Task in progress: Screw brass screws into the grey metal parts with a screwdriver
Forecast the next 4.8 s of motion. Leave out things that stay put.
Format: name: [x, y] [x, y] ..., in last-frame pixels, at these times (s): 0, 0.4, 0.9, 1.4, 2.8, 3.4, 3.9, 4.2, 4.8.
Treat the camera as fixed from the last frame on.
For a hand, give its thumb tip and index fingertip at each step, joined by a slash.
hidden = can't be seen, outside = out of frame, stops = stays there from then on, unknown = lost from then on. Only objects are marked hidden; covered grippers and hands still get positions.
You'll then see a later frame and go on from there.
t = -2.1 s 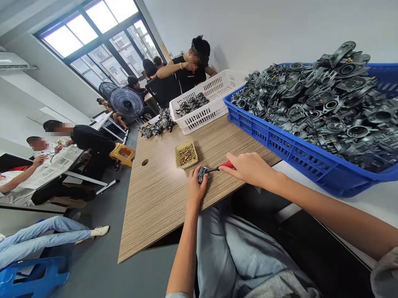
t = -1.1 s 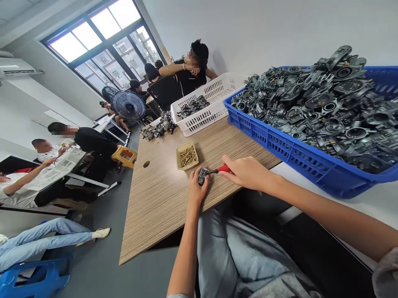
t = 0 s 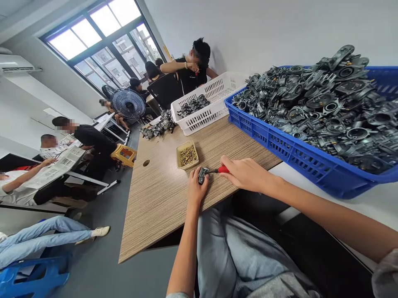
right hand: [222, 173]/[224, 167] [219, 169]/[232, 167] [219, 170]/[229, 167] [221, 175]/[222, 169] [223, 175]/[223, 169] [220, 169]/[232, 173] [224, 174]/[225, 168] [222, 178]/[220, 176] [218, 172]/[226, 168]

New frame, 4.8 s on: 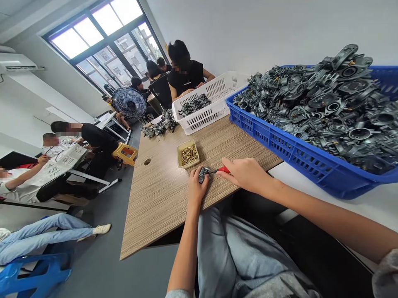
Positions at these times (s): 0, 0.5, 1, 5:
red-handled screwdriver: [220, 170] [220, 172] [221, 170] [226, 158]

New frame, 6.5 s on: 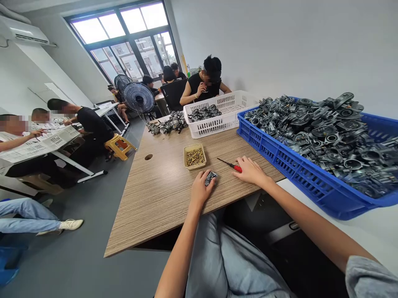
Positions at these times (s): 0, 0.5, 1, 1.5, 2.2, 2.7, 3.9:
red-handled screwdriver: [232, 166] [236, 156] [234, 171] [232, 174] [230, 174] [229, 176] [226, 177]
right hand: [233, 172]/[236, 163] [241, 159]/[240, 161] [240, 167]/[244, 177] [236, 171]/[240, 176] [232, 173]/[241, 174] [233, 181]/[232, 176] [234, 181]/[229, 179]

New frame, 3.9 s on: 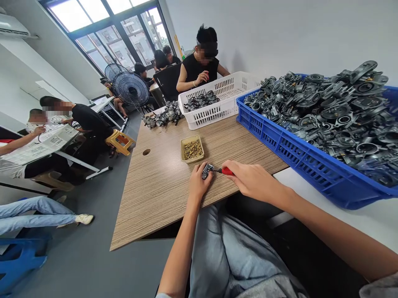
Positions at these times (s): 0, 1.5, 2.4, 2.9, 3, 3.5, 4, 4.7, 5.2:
right hand: [232, 175]/[226, 173] [229, 171]/[229, 169] [225, 168]/[237, 168] [231, 176]/[227, 176] [229, 174]/[227, 174] [224, 168]/[236, 170] [227, 178]/[226, 172] [226, 171]/[232, 166] [232, 172]/[230, 172]

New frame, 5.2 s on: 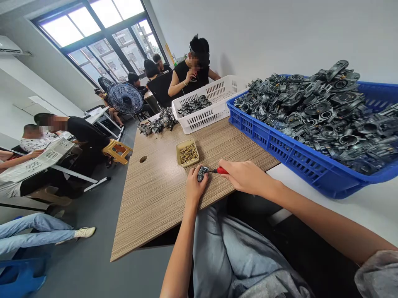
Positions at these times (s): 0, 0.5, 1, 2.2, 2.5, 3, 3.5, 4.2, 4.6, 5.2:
right hand: [225, 173]/[223, 173] [217, 171]/[229, 170] [220, 176]/[220, 167] [224, 176]/[221, 174] [222, 175]/[222, 173] [217, 172]/[228, 170] [217, 178]/[218, 166] [225, 176]/[217, 173] [220, 173]/[222, 170] [218, 170]/[229, 170]

